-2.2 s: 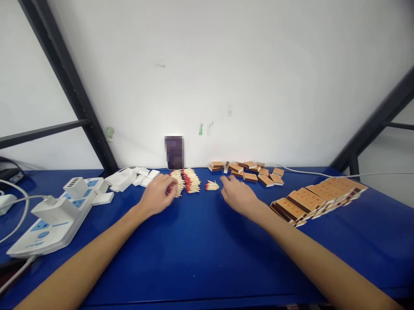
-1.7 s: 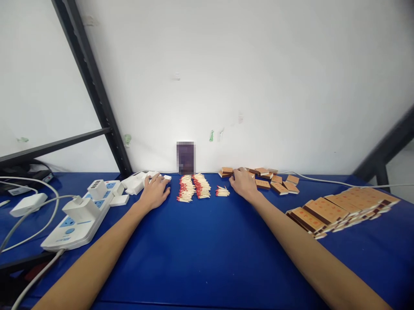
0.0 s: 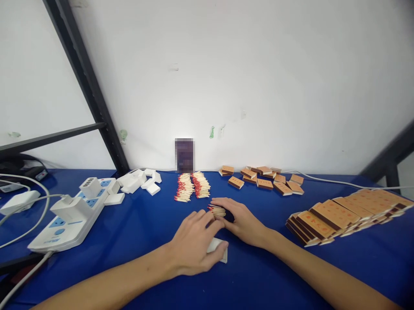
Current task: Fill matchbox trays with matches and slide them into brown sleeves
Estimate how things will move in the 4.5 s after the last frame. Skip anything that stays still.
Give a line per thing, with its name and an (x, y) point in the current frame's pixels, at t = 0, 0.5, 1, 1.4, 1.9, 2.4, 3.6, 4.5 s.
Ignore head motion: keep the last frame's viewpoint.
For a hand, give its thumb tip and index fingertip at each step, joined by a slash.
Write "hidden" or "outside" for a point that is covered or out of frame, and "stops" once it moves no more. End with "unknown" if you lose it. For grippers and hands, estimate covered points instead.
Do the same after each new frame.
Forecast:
white matchbox tray: (219, 250) (216, 249) (216, 249) (216, 249) (216, 249) (216, 249) (216, 240) (214, 234)
left hand: (224, 243)/(223, 232) (204, 216)/(208, 215) (211, 224)/(212, 226) (210, 225)/(211, 226) (214, 222)/(209, 225) (207, 226)/(204, 228) (213, 253)/(211, 235) (213, 245)/(206, 231)
right hand: (217, 218)/(210, 205) (221, 218)/(219, 219) (220, 221)/(220, 223) (221, 220)/(220, 223) (221, 222)/(223, 226) (225, 218)/(228, 223) (226, 221)/(224, 224) (223, 223)/(224, 228)

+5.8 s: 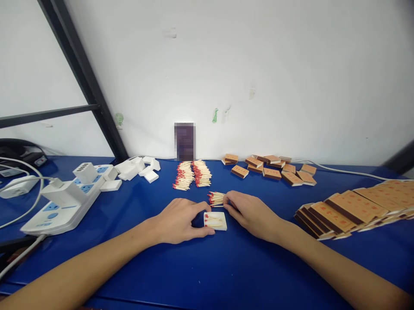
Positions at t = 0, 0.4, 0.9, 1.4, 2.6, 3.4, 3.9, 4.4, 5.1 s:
left hand: (214, 232)/(209, 216) (209, 205)/(210, 204) (211, 206)/(208, 208) (208, 202)/(204, 205) (206, 202)/(204, 205) (206, 202)/(205, 201) (209, 206)/(206, 208) (206, 205)/(207, 206) (211, 205)/(212, 206)
right hand: (226, 203)/(228, 210) (224, 205)/(227, 212) (225, 201)/(225, 204) (227, 202)/(228, 208) (219, 246)/(223, 243) (224, 219)/(226, 220) (228, 204)/(229, 208) (227, 203)/(224, 204) (228, 212)/(229, 214)

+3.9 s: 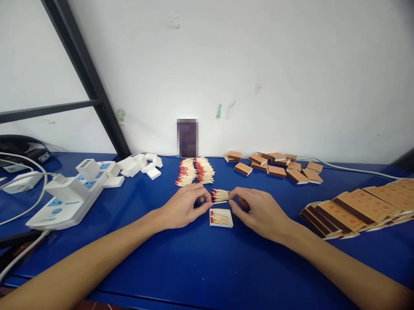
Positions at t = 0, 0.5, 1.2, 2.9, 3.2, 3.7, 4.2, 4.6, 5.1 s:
left hand: (212, 203)/(209, 205) (209, 202)/(209, 203) (214, 202)/(214, 203) outside/(256, 274) (210, 186)/(210, 190) (211, 208)/(206, 210) (220, 217)/(202, 212) (213, 192)/(207, 200) (213, 199)/(211, 202)

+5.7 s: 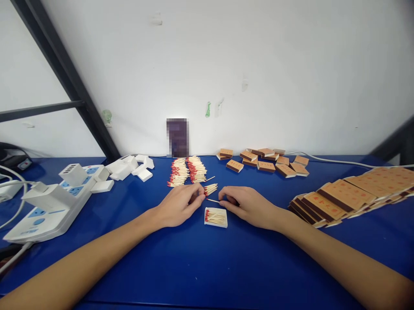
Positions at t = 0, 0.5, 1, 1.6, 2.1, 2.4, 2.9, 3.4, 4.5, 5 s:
left hand: (205, 196)/(203, 201) (208, 194)/(204, 197) (205, 189)/(202, 195) (207, 206)/(205, 208) (211, 194)/(206, 195) (207, 193)/(206, 195) (207, 196)/(206, 198) (210, 204)/(209, 203) (205, 194)/(205, 197) (206, 196)/(204, 200)
right hand: (222, 202)/(223, 205) (225, 197)/(225, 197) (226, 200)/(227, 203) (223, 199)/(224, 198) (222, 195)/(224, 202) (217, 178)/(213, 175) (224, 203)/(227, 207) (222, 195)/(222, 196) (221, 191)/(223, 192) (219, 190)/(221, 195)

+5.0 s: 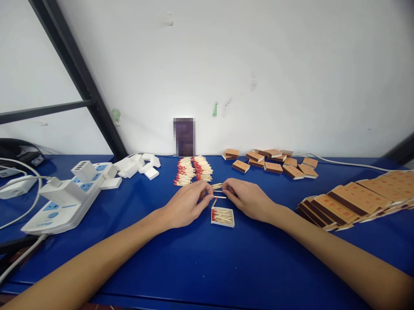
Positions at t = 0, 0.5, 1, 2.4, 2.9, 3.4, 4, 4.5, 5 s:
white matchbox tray: (223, 217) (223, 217) (223, 217) (223, 217) (223, 217) (223, 217) (223, 217) (223, 226) (221, 210)
left hand: (212, 195)/(210, 199) (216, 204)/(213, 207) (215, 201)/(219, 201) (212, 189)/(212, 189) (213, 219)/(215, 220) (220, 207)/(223, 211) (215, 218)/(217, 222) (214, 235)/(220, 219) (215, 220)/(215, 209)
right hand: (225, 190)/(226, 194) (228, 191)/(230, 196) (232, 205)/(234, 211) (224, 200)/(225, 206) (234, 189)/(224, 187) (227, 223)/(232, 229) (229, 194)/(226, 191) (226, 191)/(227, 195) (232, 193)/(231, 197)

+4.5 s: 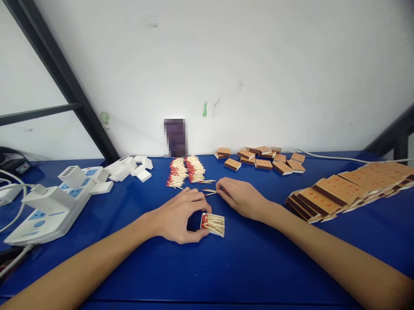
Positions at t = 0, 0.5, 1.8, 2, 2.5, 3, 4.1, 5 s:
white matchbox tray: (213, 225) (212, 210) (209, 207) (210, 207) stops
left hand: (206, 234)/(212, 218) (208, 219)/(207, 209) (205, 202)/(206, 203) (205, 202)/(207, 201) (208, 216)/(208, 209) (208, 217)/(210, 206) (202, 192)/(202, 195) (199, 192)/(200, 192)
right hand: (219, 190)/(219, 194) (223, 192)/(224, 195) (213, 206)/(216, 207) (215, 205)/(219, 211) (215, 207)/(218, 211) (218, 197)/(220, 202) (222, 194)/(224, 199) (217, 188)/(217, 193)

